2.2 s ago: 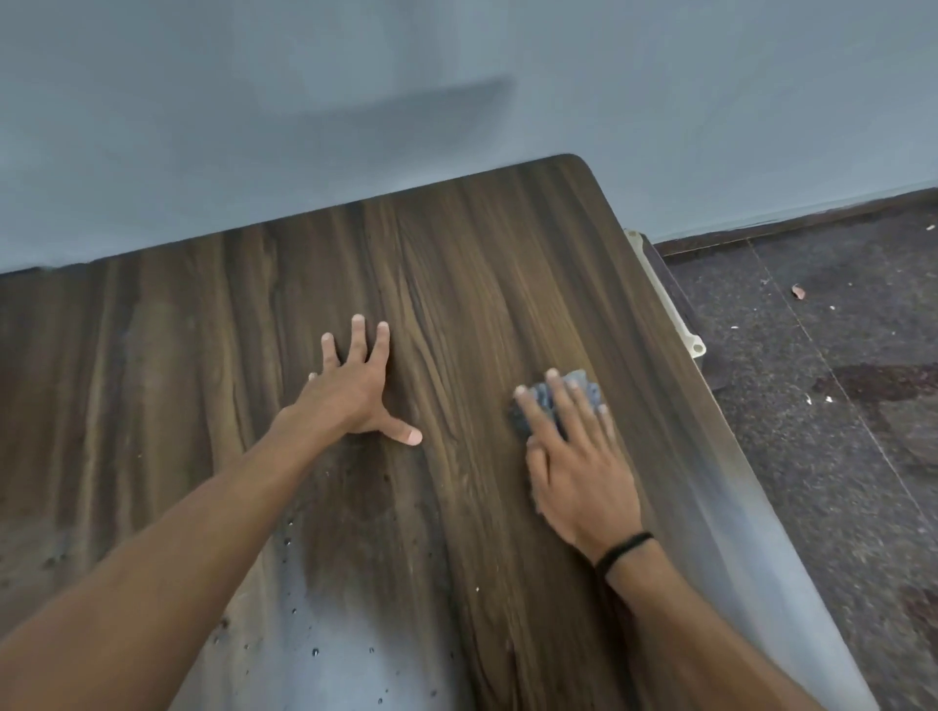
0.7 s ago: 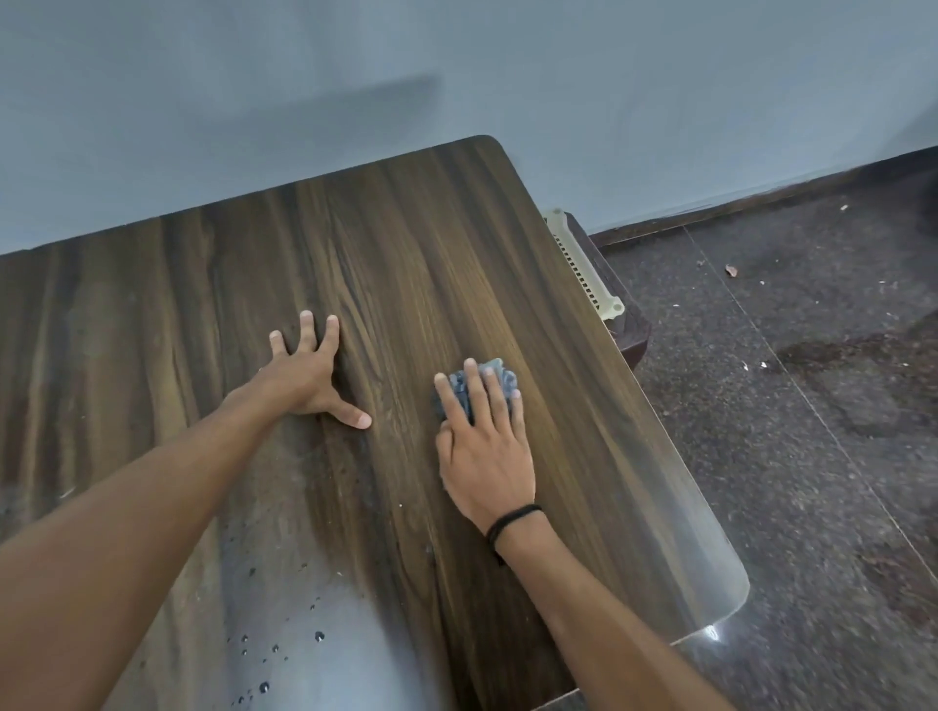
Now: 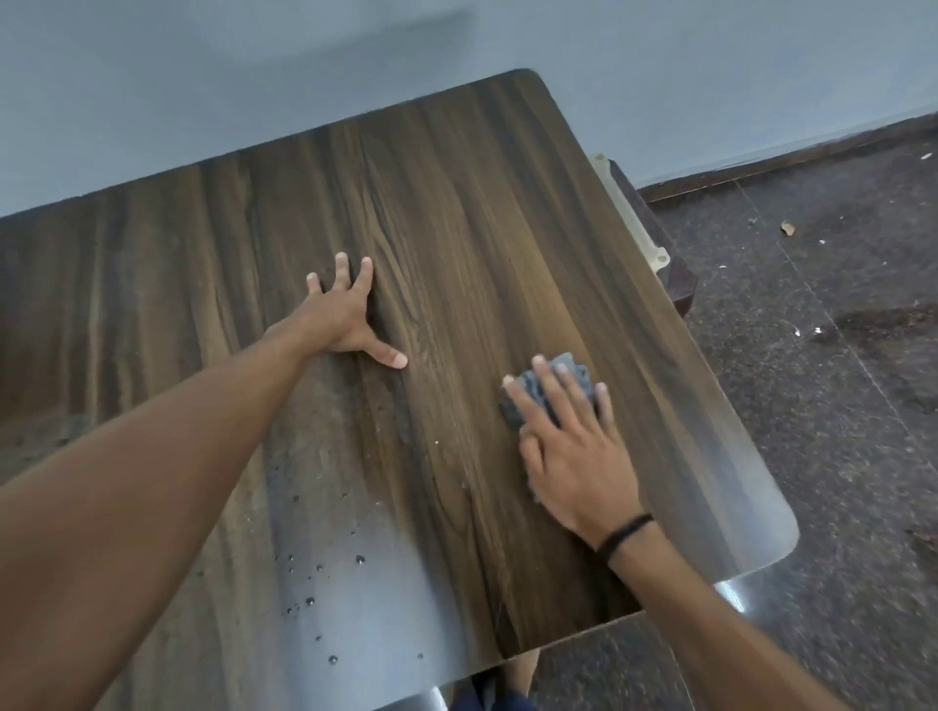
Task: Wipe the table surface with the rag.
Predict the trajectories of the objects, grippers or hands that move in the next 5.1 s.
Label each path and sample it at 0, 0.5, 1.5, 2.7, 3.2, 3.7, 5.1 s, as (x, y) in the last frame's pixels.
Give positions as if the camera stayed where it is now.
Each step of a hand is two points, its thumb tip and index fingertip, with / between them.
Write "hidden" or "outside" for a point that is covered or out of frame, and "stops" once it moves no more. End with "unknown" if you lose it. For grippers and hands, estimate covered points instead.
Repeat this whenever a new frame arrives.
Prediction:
blue-grey cleaning rag: (550, 387) (534, 449) (580, 490) (493, 474) (540, 511) (458, 478) (403, 260)
left hand: (408, 369)/(368, 261) (413, 393)/(376, 287) (413, 434)/(380, 310) (410, 435)/(381, 312) (349, 409)/(325, 294) (351, 413)/(328, 294) (341, 331)/(305, 235)
right hand: (527, 430)/(513, 378) (516, 490)/(502, 436) (544, 527)/(541, 466) (467, 518)/(462, 458) (522, 557)/(515, 493) (444, 522)/(432, 464) (382, 291)/(378, 250)

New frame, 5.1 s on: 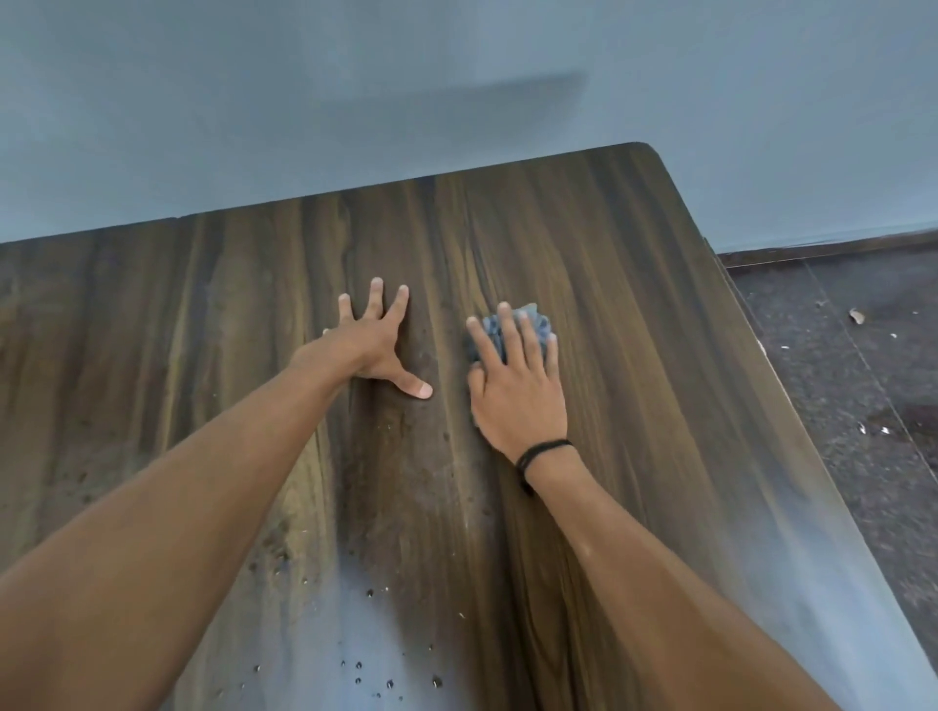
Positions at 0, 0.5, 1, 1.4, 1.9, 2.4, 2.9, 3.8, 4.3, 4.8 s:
blue-grey cleaning rag: (509, 334) (521, 287) (491, 278) (495, 235) (473, 191) (472, 168) (460, 189) (438, 195) (462, 240) (464, 294)
left hand: (430, 398)/(402, 288) (400, 335)/(374, 238) (391, 316)/(369, 226) (388, 316)/(367, 222) (388, 315)/(366, 223) (389, 316)/(367, 221) (386, 311)/(364, 219) (357, 294)/(334, 205) (362, 303)/(338, 224) (357, 330)/(340, 234)
right hand: (482, 364)/(482, 318) (496, 311)/(495, 271) (477, 306)/(470, 269) (475, 254)/(477, 220) (448, 207)/(452, 174) (448, 184)/(452, 153) (437, 206)/(439, 174) (415, 213)/(416, 181) (440, 262)/(440, 224) (446, 318)/(443, 279)

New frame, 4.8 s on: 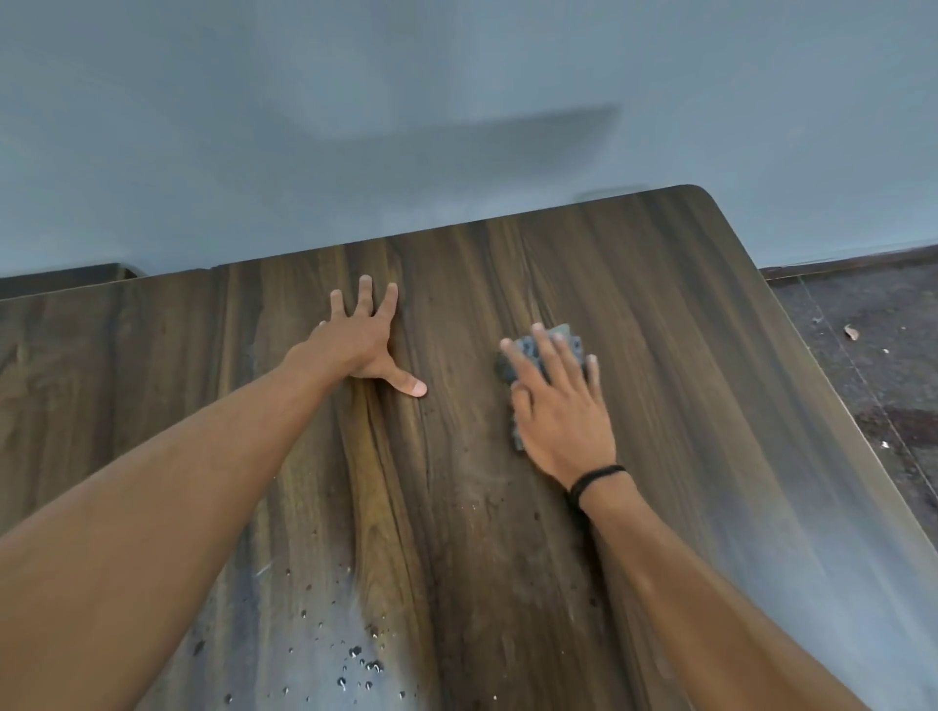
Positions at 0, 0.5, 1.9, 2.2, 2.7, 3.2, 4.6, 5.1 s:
blue-grey cleaning rag: (539, 356) (524, 412) (569, 568) (583, 597) (553, 643) outside outside outside
left hand: (422, 396)/(391, 286) (440, 427)/(408, 314) (460, 624)/(436, 453) (461, 626)/(435, 451) (471, 688)/(436, 495) outside/(424, 541) outside/(426, 545) (424, 636)/(392, 462)
right hand: (522, 383)/(513, 338) (504, 448)/(492, 398) (544, 611)/(531, 544) (558, 638)/(545, 566) (523, 694)/(511, 619) outside outside outside

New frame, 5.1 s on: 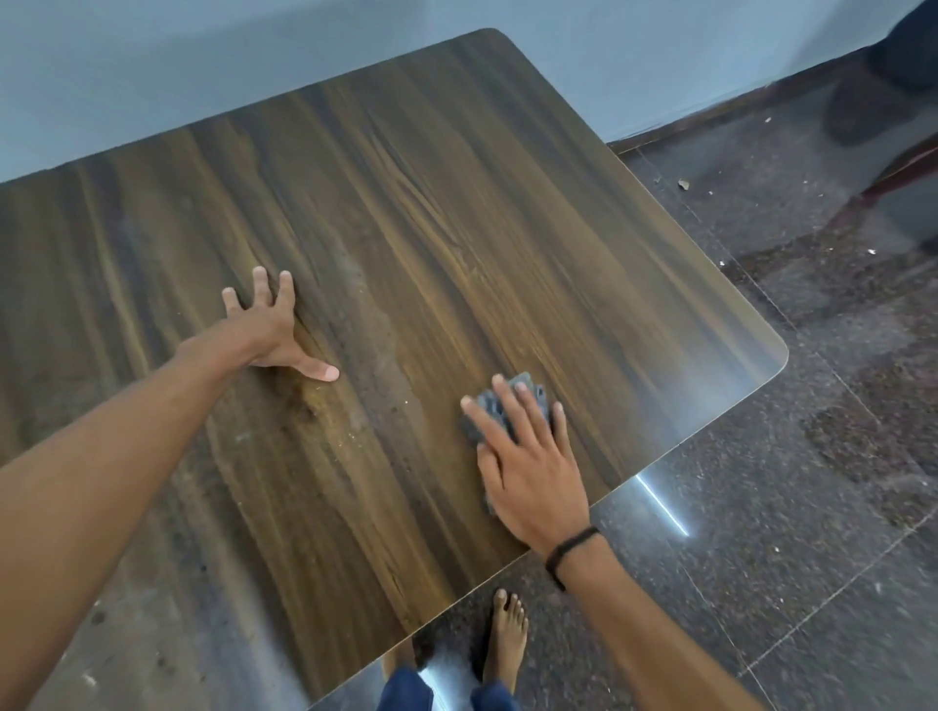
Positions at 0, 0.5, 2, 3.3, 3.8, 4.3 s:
blue-grey cleaning rag: (506, 409) (464, 419) (392, 312) (339, 240) (311, 188) (321, 151)
left hand: (343, 380)/(283, 275) (341, 382)/(286, 275) (307, 340)/(259, 242) (258, 259)/(212, 184) stops
right hand: (488, 441)/(474, 395) (448, 455)/(426, 414) (368, 337)/(359, 302) (322, 271)/(309, 239) (289, 212)/(284, 179) (304, 171)/(295, 141)

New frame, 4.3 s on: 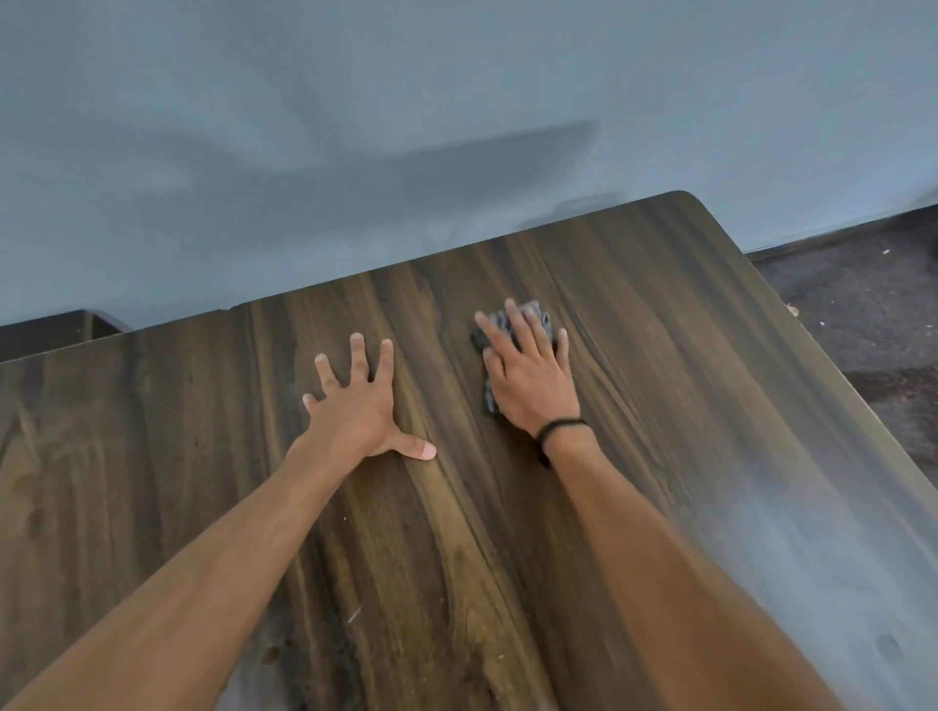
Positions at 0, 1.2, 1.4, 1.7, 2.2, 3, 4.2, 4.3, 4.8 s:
blue-grey cleaning rag: (513, 330) (473, 269) (443, 292) (448, 297) (445, 255) (435, 261) (423, 275) (399, 295) (463, 340)
left hand: (431, 451)/(384, 341) (432, 453)/(384, 340) (435, 455)/(388, 342) (434, 457)/(386, 343) (432, 456)/(384, 341) (434, 455)/(384, 341) (340, 440)/(294, 325) stops
right hand: (491, 351)/(483, 313) (454, 285)/(447, 253) (431, 313)/(415, 282) (435, 320)/(419, 287) (420, 270)/(413, 242) (416, 276)/(408, 245) (394, 289)/(394, 255) (375, 317)/(367, 281) (440, 354)/(441, 317)

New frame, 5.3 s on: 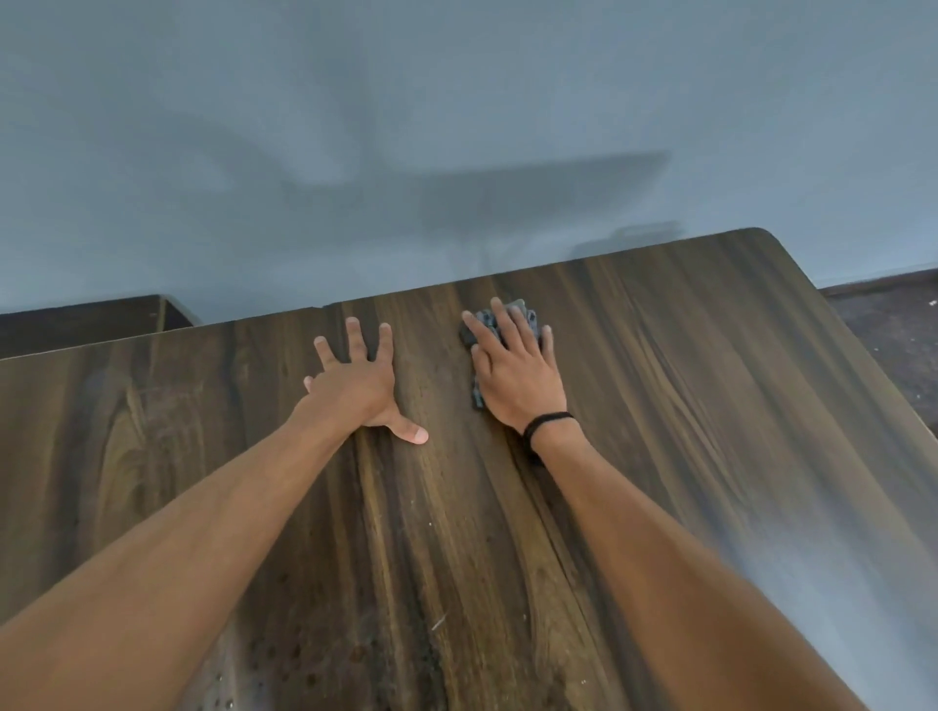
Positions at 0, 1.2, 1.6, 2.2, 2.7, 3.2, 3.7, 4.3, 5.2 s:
blue-grey cleaning rag: (500, 327) (558, 410) (521, 482) (534, 524) (544, 529) (572, 569) (603, 699) outside outside
left hand: (425, 443)/(383, 326) (427, 442)/(383, 324) (427, 451)/(392, 337) (440, 512)/(415, 379) (439, 563)/(409, 418) (455, 589)/(412, 437) (463, 615)/(418, 444) stops
right hand: (481, 345)/(474, 307) (534, 432)/(532, 390) (495, 514)/(485, 464) (509, 563)/(496, 507) (510, 560)/(504, 505) (544, 598)/(541, 539) outside/(561, 671) outside outside

